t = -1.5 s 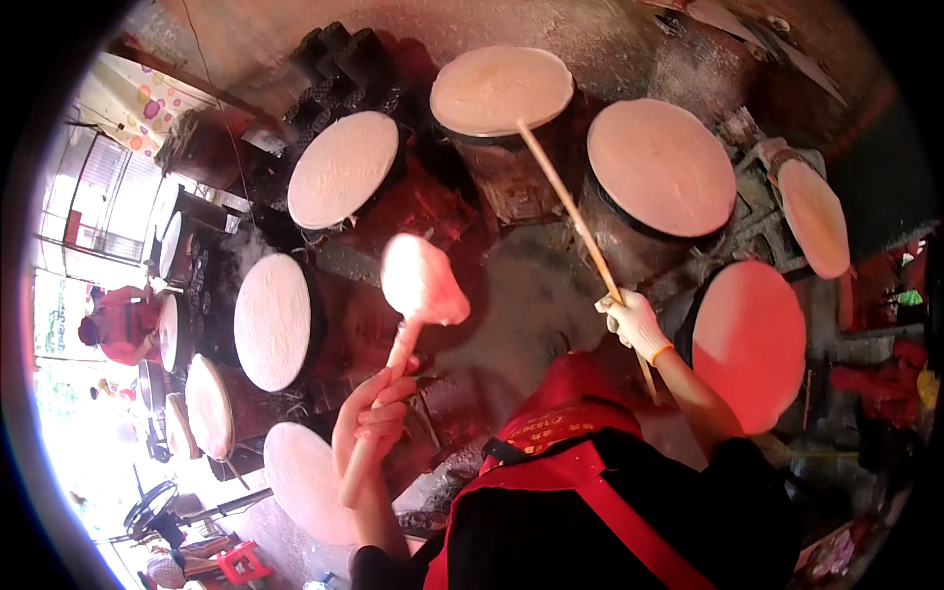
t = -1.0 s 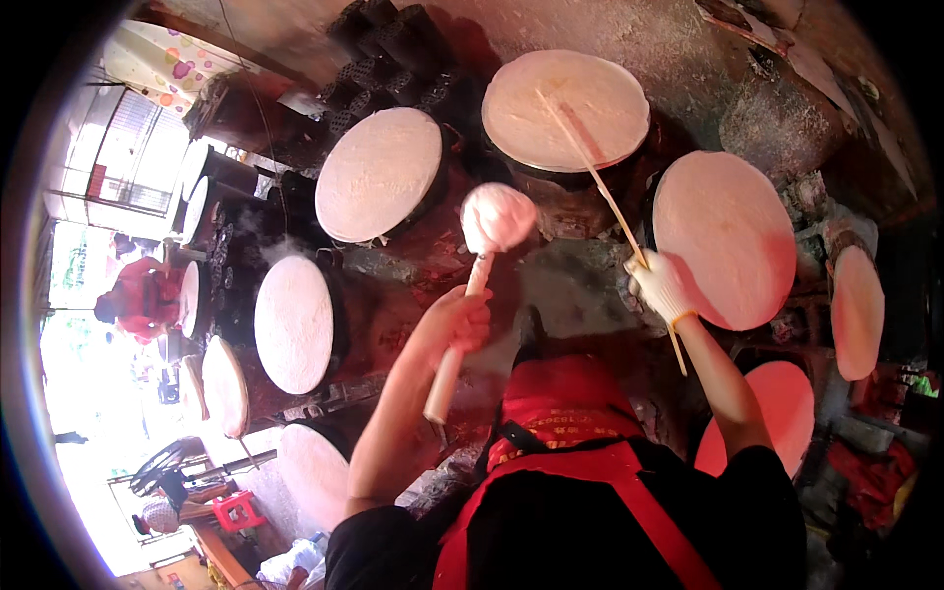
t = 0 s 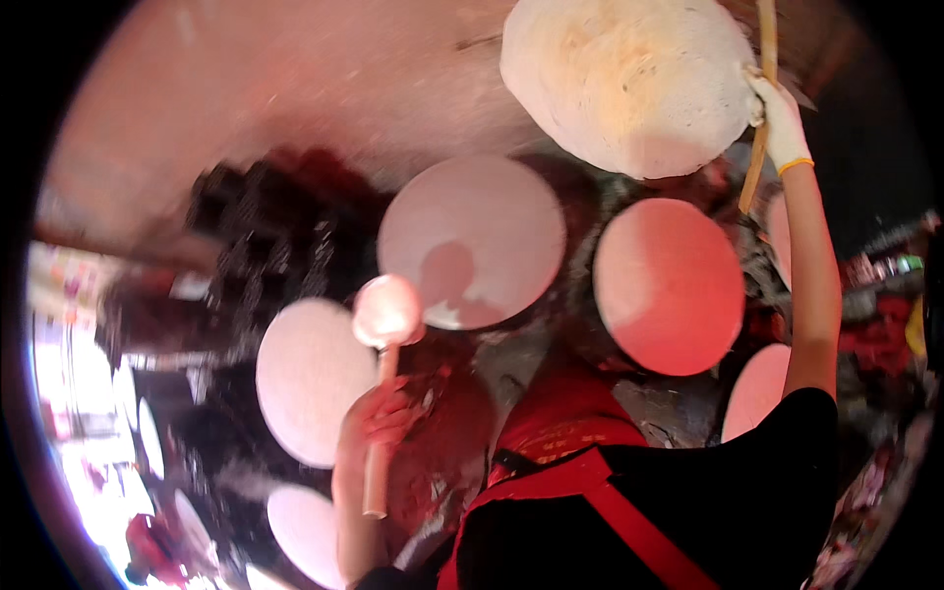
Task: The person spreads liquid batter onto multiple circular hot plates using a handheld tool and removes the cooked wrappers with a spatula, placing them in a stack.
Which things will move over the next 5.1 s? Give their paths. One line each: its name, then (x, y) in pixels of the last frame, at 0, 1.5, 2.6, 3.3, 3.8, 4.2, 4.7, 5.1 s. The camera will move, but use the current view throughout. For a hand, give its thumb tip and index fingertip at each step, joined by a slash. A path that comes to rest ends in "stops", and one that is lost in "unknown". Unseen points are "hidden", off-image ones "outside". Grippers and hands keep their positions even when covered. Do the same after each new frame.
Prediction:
metal ladle with wooden handle: (388, 361) (455, 216) (354, 300) (354, 374) (382, 397) (396, 414) (413, 437) (396, 407)
long flat wooden spatula: (769, 81) (573, 270) (470, 261) (456, 272) (455, 259) (457, 239) (471, 280) (485, 318)
round thin cooked wrapper: (631, 81) (774, 259) stops
left hand: (377, 386)/(399, 381) (461, 240)/(459, 242) (362, 329)/(370, 326) (382, 395)/(389, 392) (370, 412)/(412, 405) (390, 429)/(423, 415) (421, 448)/(440, 439) (387, 422)/(418, 417)
right hand: (746, 76)/(738, 71) (597, 312)/(584, 310) (466, 273)/(475, 256) (478, 294)/(470, 278) (484, 275)/(472, 264) (488, 249)/(477, 242) (522, 281)/(503, 275) (545, 340)/(532, 330)

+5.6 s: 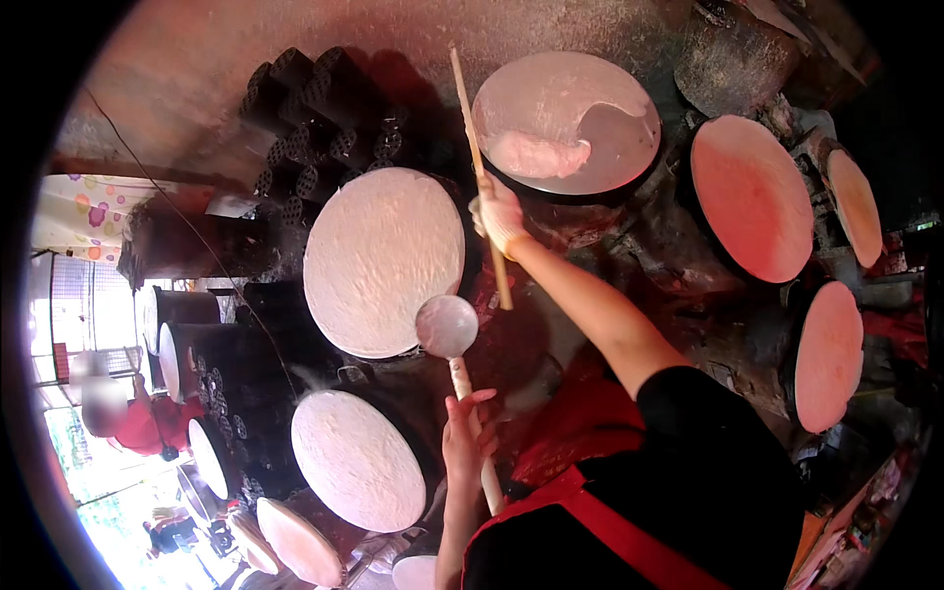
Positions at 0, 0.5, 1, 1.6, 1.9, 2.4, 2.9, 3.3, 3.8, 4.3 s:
metal ladle with wooden handle: (459, 373) (467, 367) (519, 336) (592, 290) (571, 267) (570, 262) (541, 176) (560, 161) (544, 291) (701, 361)
long flat wooden spatula: (479, 170) (584, 202) (624, 191) (627, 139) (664, 164) (624, 168) (660, 192) (675, 206) (658, 234) (850, 271)
left hand: (447, 399)/(491, 393) (470, 388)/(498, 382) (531, 359)/(552, 355) (596, 309)/(610, 303) (576, 293)/(589, 289) (577, 284)/(587, 284) (556, 195)/(556, 201) (560, 179)/(553, 187) (541, 306)/(544, 317) (683, 369)/(698, 378)
right hand: (490, 182)/(483, 175) (592, 221)/(590, 205) (639, 212)/(629, 197) (629, 145)/(625, 135) (650, 189)/(651, 170) (642, 193)/(638, 177) (667, 232)/(664, 214) (677, 206)/(666, 190) (664, 284)/(673, 261) (834, 350)/(834, 346)

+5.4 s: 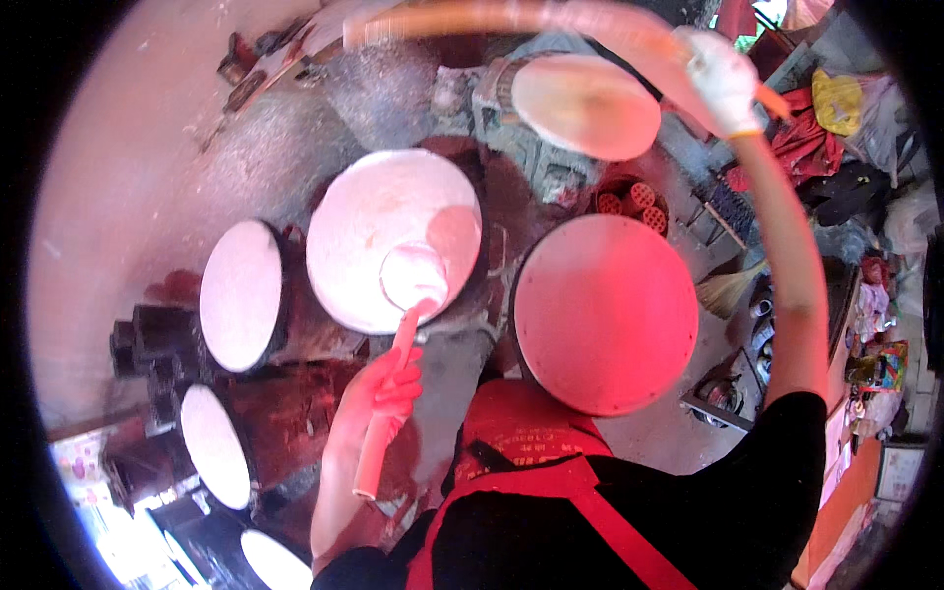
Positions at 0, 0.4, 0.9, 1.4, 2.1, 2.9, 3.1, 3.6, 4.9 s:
metal ladle with wooden handle: (407, 327) (368, 247) (501, 262) (664, 289) (566, 375) (483, 468) (488, 474) (521, 492) (496, 472)
long flat wooden spatula: (583, 21) (541, 140) (628, 234) (705, 379) (668, 377) (645, 342) (668, 360) (649, 353) (645, 443)
round thin cooked wrapper: (634, 44) (600, 105) (593, 109) stops
left hand: (392, 351)/(419, 353) (361, 265)/(378, 270) (502, 307)/(499, 282) (647, 332)/(639, 323) (560, 400)/(568, 393) (467, 474)/(505, 475) (488, 479)/(510, 474) (510, 503)/(540, 488) (488, 480)/(508, 483)
right hand: (696, 60)/(686, 38) (588, 157)/(584, 140) (693, 338)/(691, 295) (710, 435)/(716, 411) (659, 405)/(664, 385) (646, 369)/(645, 347) (677, 386)/(671, 361) (685, 378)/(669, 362) (679, 489)/(670, 468)

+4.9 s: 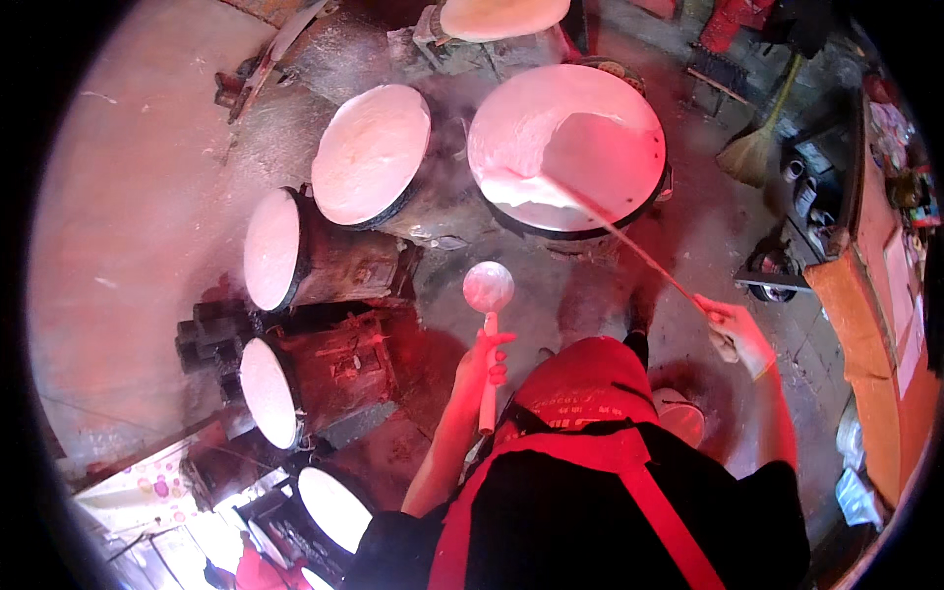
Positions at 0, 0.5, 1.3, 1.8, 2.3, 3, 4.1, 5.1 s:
metal ladle with wooden handle: (491, 324) (429, 399) (484, 351) (534, 328) (529, 322) (482, 312) (502, 263) (461, 318)
long flat wooden spatula: (649, 263) (482, 204) (598, 231) (648, 205) (675, 151) (636, 192) (618, 232) (649, 201)
left hand: (483, 332)/(510, 339) (422, 409)/(447, 408) (483, 364)/(505, 363) (537, 342)/(557, 337) (528, 335)/(549, 331) (493, 334)/(500, 327) (512, 282)/(515, 292) (451, 327)/(476, 326)
right hand: (709, 314)/(695, 294) (479, 212)/(483, 199) (617, 266)/(608, 247) (674, 227)/(661, 215) (689, 171)/(677, 159) (639, 212)/(637, 197) (658, 279)/(654, 258) (667, 238)/(668, 212)

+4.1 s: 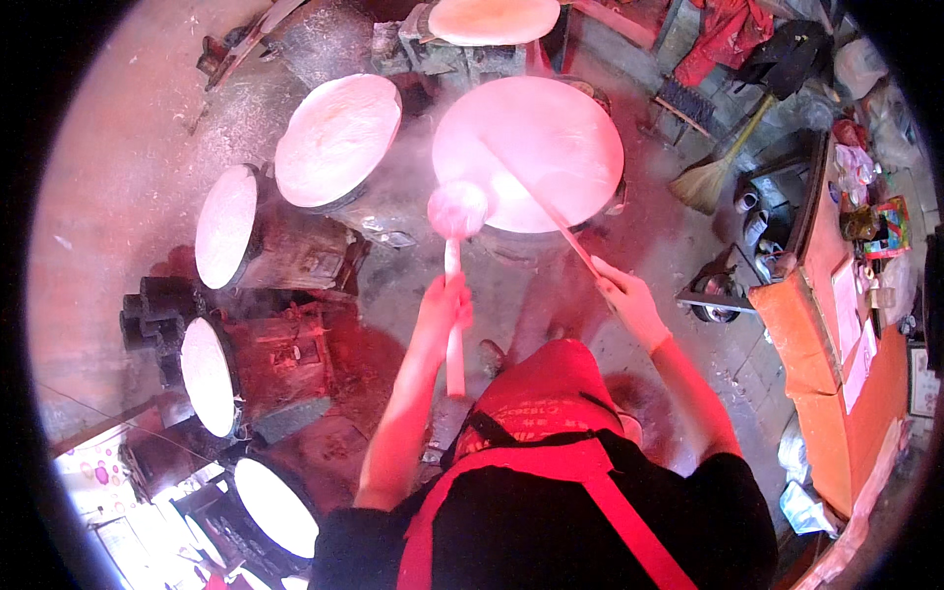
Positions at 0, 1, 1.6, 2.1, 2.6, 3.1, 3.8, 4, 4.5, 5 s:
metal ladle with wooden handle: (453, 255) (408, 306) (317, 344) (272, 295) (280, 271) (310, 306) (550, 551) (576, 530) (536, 550) outside
long flat wooden spatula: (568, 236) (601, 208) (303, 232) (273, 84) outside (526, 77) (434, 535) (507, 547) (519, 552) outside
round thin cooked wrapper: (338, 140) (338, 140) (331, 139) (325, 108) outside (485, 12) stops
left hand: (461, 275)/(464, 285) (398, 315)/(423, 315) (311, 352)/(326, 345) (269, 304)/(282, 298) (273, 284)/(284, 270) (296, 331)/(315, 303) (554, 536)/(552, 536) (585, 523)/(576, 530) (535, 552)/(531, 553) outside
right hand: (604, 283)/(601, 263) (616, 244)/(619, 221) (331, 223)/(331, 206) (303, 83)/(321, 83) outside (558, 34)/(559, 42) (439, 484)/(430, 495) (483, 518)/(481, 529) (501, 531)/(502, 546) (471, 568)/outside

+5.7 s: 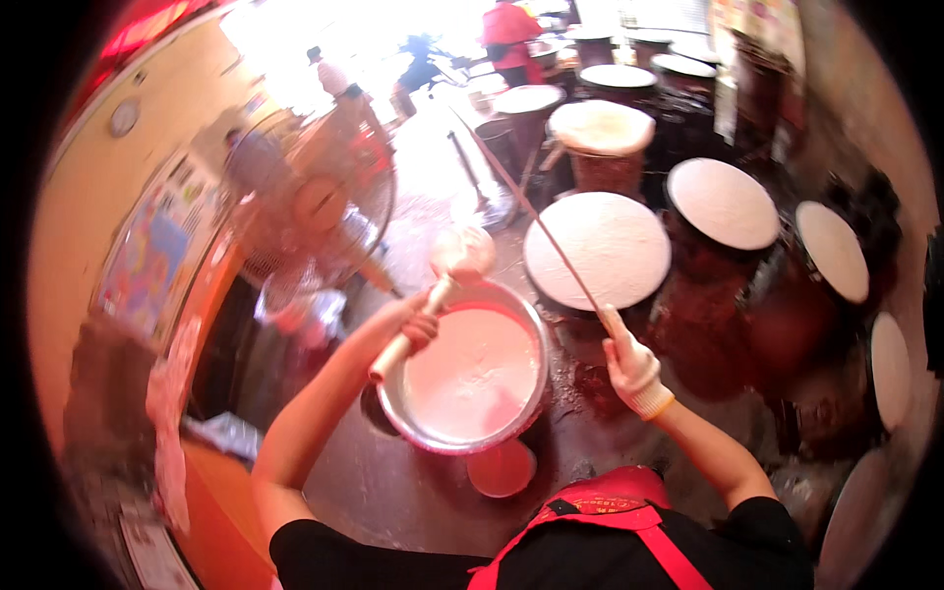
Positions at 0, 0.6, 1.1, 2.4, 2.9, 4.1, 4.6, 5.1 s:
metal ladle with wooden handle: (438, 294) (899, 450) hidden (886, 443) (865, 434) (833, 414) (845, 418) (833, 381)
long flat wooden spatula: (563, 257) (837, 553) outside (837, 546) (844, 536) (838, 541) (819, 568) (843, 494)
left hand: (426, 290)/(445, 309) (894, 448)/(889, 447) unknown
right hand: (611, 344)/(615, 307) outside/(788, 585) outside (832, 548)/(832, 553) (837, 538)/(838, 540) (815, 576)/(822, 565) (801, 582)/(807, 577) (829, 492)/(835, 488)

